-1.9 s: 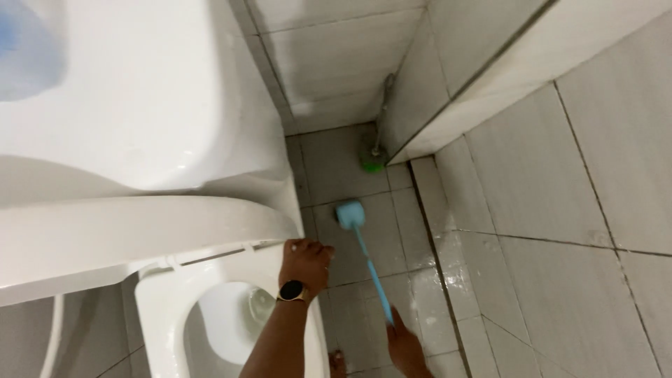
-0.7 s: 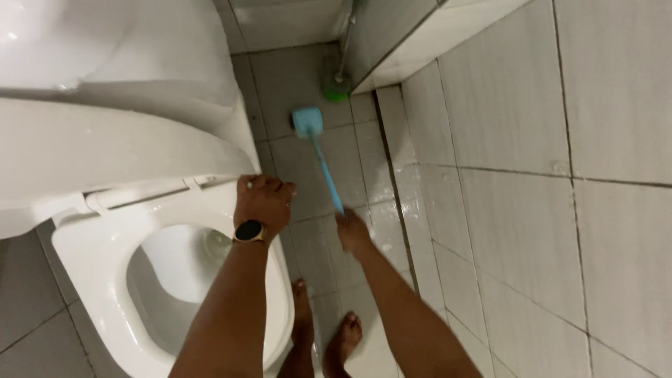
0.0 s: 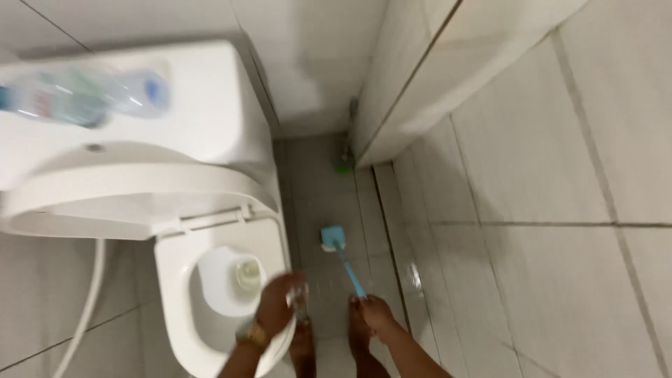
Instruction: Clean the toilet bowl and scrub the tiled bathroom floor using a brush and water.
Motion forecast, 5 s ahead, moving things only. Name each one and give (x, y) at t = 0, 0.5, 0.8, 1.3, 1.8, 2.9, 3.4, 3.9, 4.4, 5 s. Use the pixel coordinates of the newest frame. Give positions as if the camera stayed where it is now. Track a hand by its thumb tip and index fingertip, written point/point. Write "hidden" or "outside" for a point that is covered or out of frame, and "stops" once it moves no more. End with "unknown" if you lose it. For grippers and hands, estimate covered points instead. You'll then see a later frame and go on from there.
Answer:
light blue long-handled scrub brush: (345, 264) (369, 250) (374, 264) (371, 282) (363, 271) (320, 222) (315, 266) (324, 262) (362, 225) (410, 273)
left hand: (303, 293)/(304, 275) (330, 375)/(331, 358) unknown
right hand: (363, 295)/(361, 299) (395, 295)/(391, 303) (397, 299)/(395, 307) (392, 323)/(387, 336) (373, 308)/(376, 313) (339, 260)/(341, 251) (337, 303)/(337, 301) (347, 301)/(351, 289) (377, 263)/(381, 261) (419, 315)/(423, 313)

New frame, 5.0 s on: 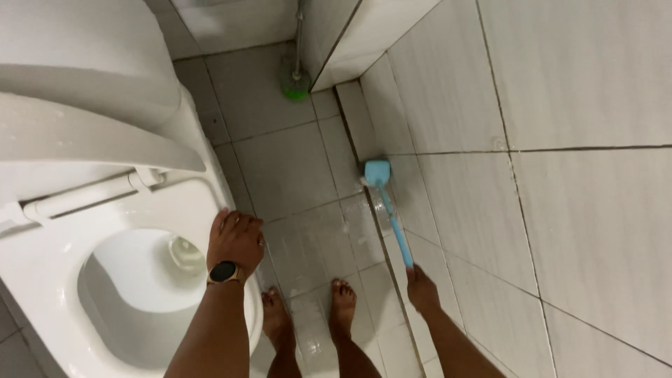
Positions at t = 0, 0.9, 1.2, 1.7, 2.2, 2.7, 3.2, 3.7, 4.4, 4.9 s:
light blue long-handled scrub brush: (392, 215) (394, 218) (373, 139) (352, 228) (340, 157) (348, 228) (328, 194) (306, 177) (324, 222) (311, 190)
right hand: (408, 261)/(411, 257) (412, 274)/(416, 273) (394, 192)/(398, 198) (374, 279)/(375, 274) (366, 206)/(372, 213) (377, 284)/(378, 279) (356, 248)/(359, 245) (335, 220)/(346, 231) (356, 280)/(355, 271) (337, 237)/(346, 244)

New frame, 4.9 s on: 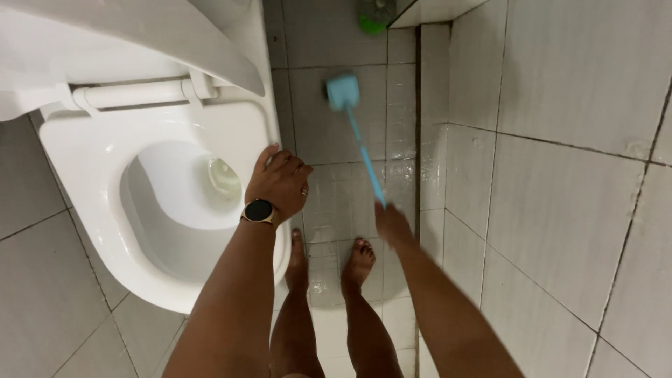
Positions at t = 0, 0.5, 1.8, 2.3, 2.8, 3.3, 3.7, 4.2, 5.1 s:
light blue long-handled scrub brush: (361, 145) (352, 167) (325, 108) (411, 206) (414, 149) (414, 196) (412, 115) (413, 213) (415, 242)
right hand: (376, 202)/(383, 212) (369, 232)/(374, 227) (348, 162)/(349, 184) (416, 257)/(415, 279) (426, 202)/(423, 228) (422, 245)/(422, 273) (424, 176)/(418, 204) (426, 262)/(423, 288) (427, 288)/(426, 317)

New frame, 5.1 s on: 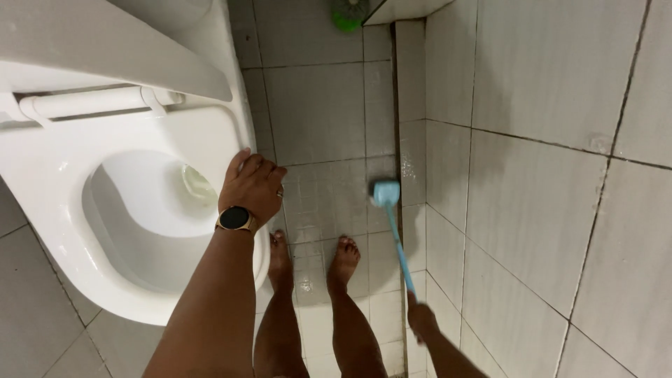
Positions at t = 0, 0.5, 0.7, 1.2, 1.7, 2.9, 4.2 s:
light blue long-handled scrub brush: (398, 243) (393, 106) (391, 172) (388, 163) (370, 184) (335, 228) (281, 66)
right hand: (411, 288)/(412, 316) (408, 163)/(409, 193) (406, 236)/(407, 259) (399, 218)/(402, 244) (387, 239)/(395, 244) (349, 274)/(352, 296) (298, 122)/(307, 139)

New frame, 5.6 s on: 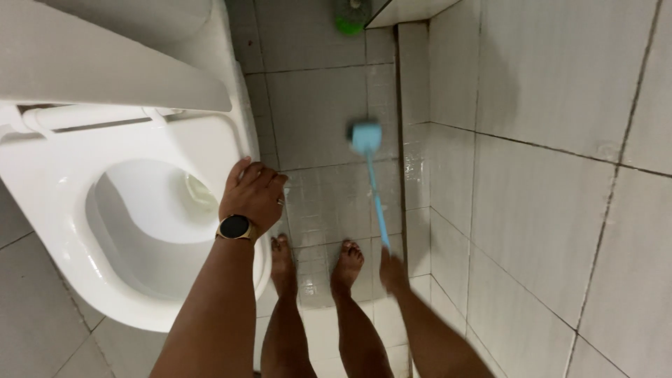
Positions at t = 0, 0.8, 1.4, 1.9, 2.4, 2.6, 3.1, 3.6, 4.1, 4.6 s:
light blue long-handled scrub brush: (376, 192) (387, 149) (383, 191) (383, 237) (381, 233) (397, 197) (418, 238) (420, 127) (415, 228) (418, 111)
left hand: (279, 197)/(283, 179) (280, 196)/(285, 184) (283, 192)/(287, 182) (281, 188)/(284, 181) (279, 189)/(282, 181) (279, 189)/(281, 183) (283, 186)/(285, 180) (283, 182)/(286, 176) (280, 190)/(283, 180) (282, 189)/(286, 178)
right hand: (385, 244)/(383, 261) (389, 201)/(381, 228) (373, 244)/(367, 264) (373, 289)/(367, 302) (368, 289)/(369, 289) (396, 257)/(392, 271) (414, 291)/(415, 301) (415, 179)/(416, 181) (407, 286)/(412, 282) (419, 167)/(414, 189)

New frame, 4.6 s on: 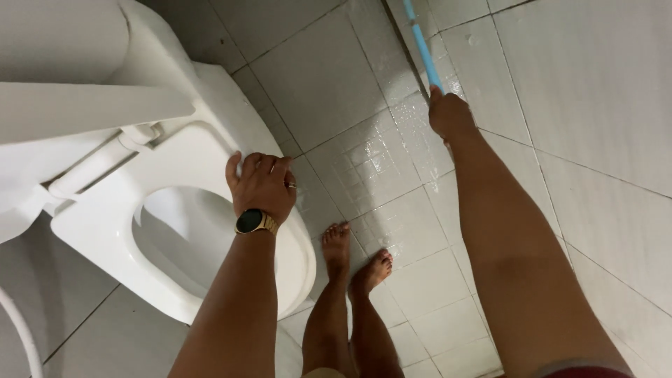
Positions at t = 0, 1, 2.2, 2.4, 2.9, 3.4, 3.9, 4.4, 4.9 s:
light blue long-handled scrub brush: (415, 25) (431, 22) (437, 47) (454, 116) (465, 158) (457, 115) (455, 238) (422, 143) (467, 267)
left hand: (287, 174)/(288, 162) (287, 177)/(288, 163) (282, 171)/(285, 163) (282, 174)/(285, 163) (281, 176)/(283, 168) (280, 173)/(281, 169) (281, 172)/(281, 170) (266, 167)/(266, 164) (260, 167)/(260, 166)
right hand: (439, 90)/(444, 118) (454, 66)/(459, 105) (457, 92)/(466, 127) (473, 176)/(480, 194) (477, 218)/(481, 224) (478, 181)/(485, 187) (453, 296)/(457, 305) (433, 199)/(435, 215) (473, 321)/(476, 322)

